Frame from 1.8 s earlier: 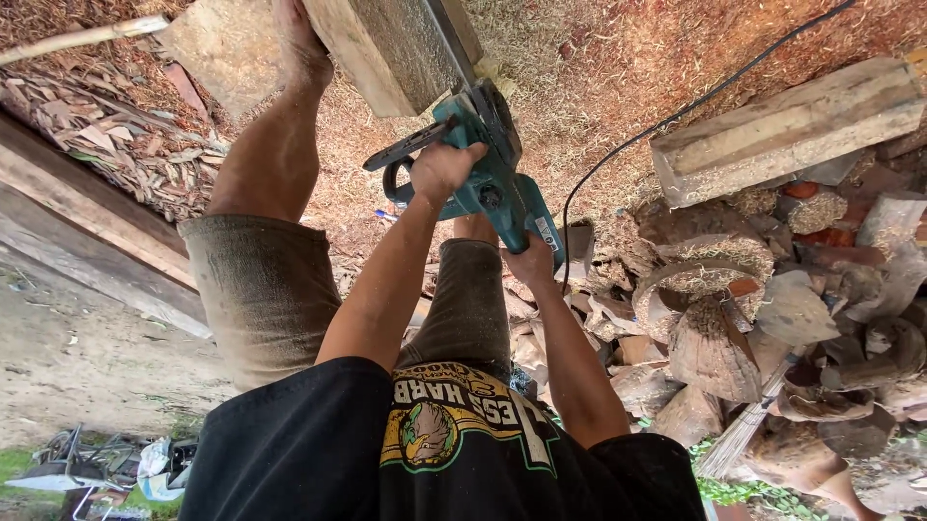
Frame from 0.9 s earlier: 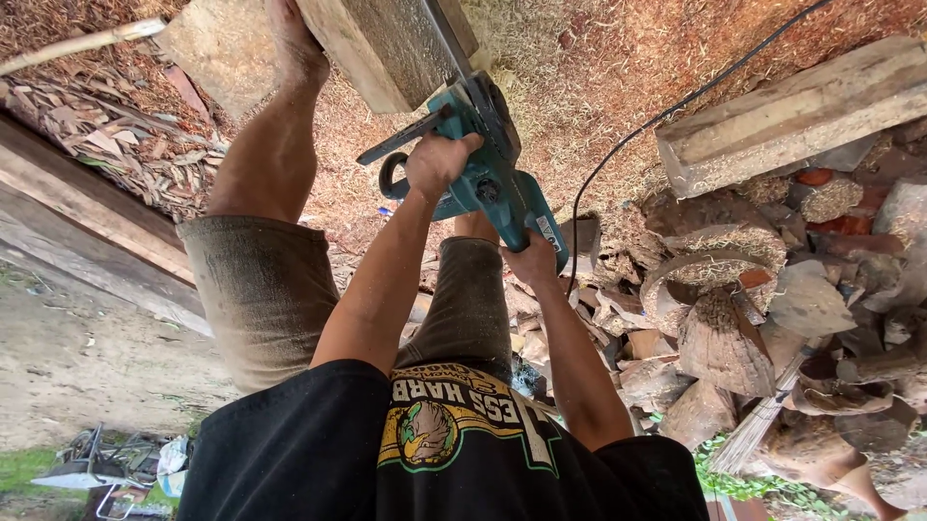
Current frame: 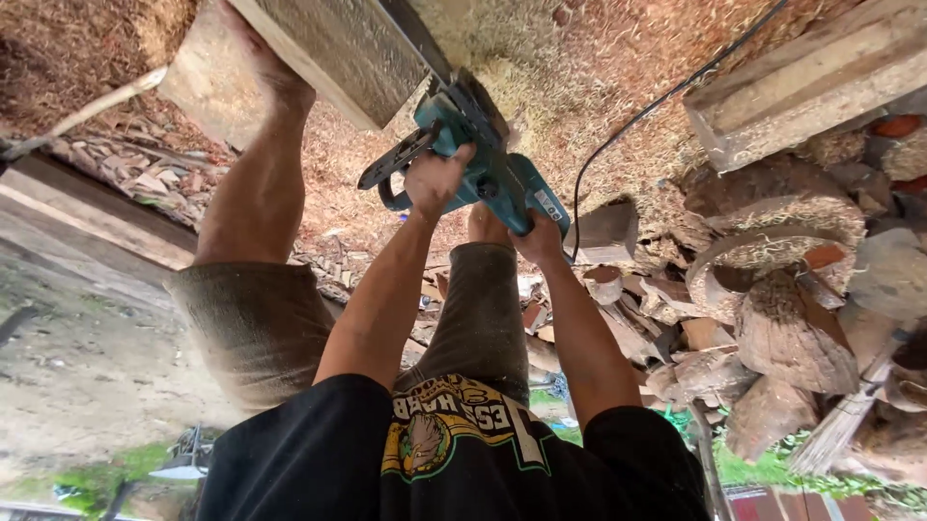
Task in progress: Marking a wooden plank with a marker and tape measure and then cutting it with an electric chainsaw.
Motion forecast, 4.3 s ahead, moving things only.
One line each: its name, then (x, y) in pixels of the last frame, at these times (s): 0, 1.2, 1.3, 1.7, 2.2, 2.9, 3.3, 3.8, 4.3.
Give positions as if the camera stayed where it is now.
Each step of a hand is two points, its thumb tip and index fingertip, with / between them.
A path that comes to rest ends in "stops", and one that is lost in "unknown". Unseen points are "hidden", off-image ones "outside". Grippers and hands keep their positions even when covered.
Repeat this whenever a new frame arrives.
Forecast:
teal electric chainsaw: (471, 145) (606, 40) (604, 77) stops
thick wooden block: (345, 51) (345, 51) (345, 51) (345, 51) (364, 33) (343, 115) (440, 78) (522, 22) (501, 35)
thin pale wood strip: hidden outside outside outside outside (201, 268) (237, 227) stops
left hand: (472, 148)/(442, 139) (619, 57)/(600, 17) (590, 81)/(572, 60) (413, 20)/(321, 15) (449, 73)/(368, 69) (287, 264)/(277, 274) (413, 115)/(428, 113) (471, 39)/(455, 42) (446, 47)/(442, 42)
right hand: (509, 232)/(522, 221) (572, 191)/(565, 194) (593, 133)/(588, 131) (495, 7)/outside (548, 35)/(562, 2) (366, 138)/(390, 79) (440, 13)/(466, 7) outside outside

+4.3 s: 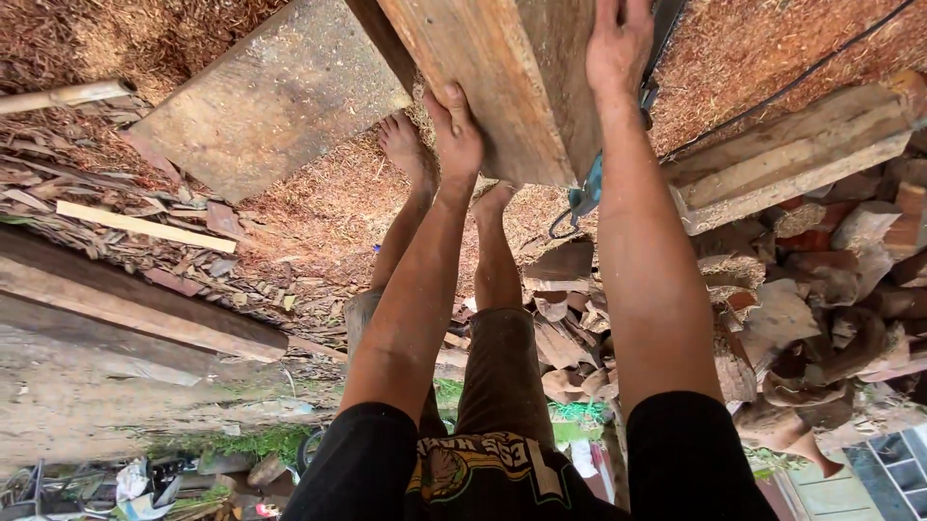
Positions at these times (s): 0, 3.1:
thick wooden block: (507, 80) (584, 274)
left hand: (450, 87)/(437, 72) (483, 153)/(458, 154)

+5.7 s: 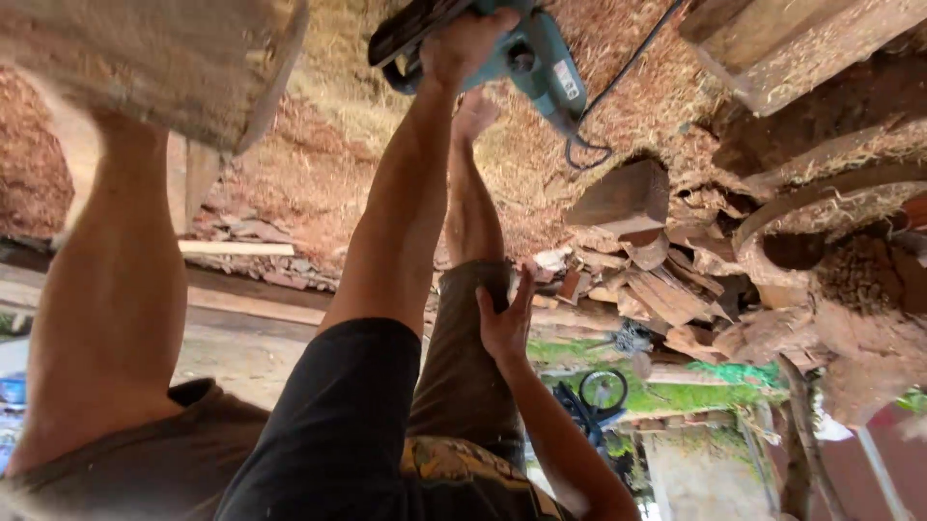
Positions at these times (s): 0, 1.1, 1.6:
right hand: (479, 295)/(526, 271) (524, 218)/(541, 196) (526, 219)/(538, 200)

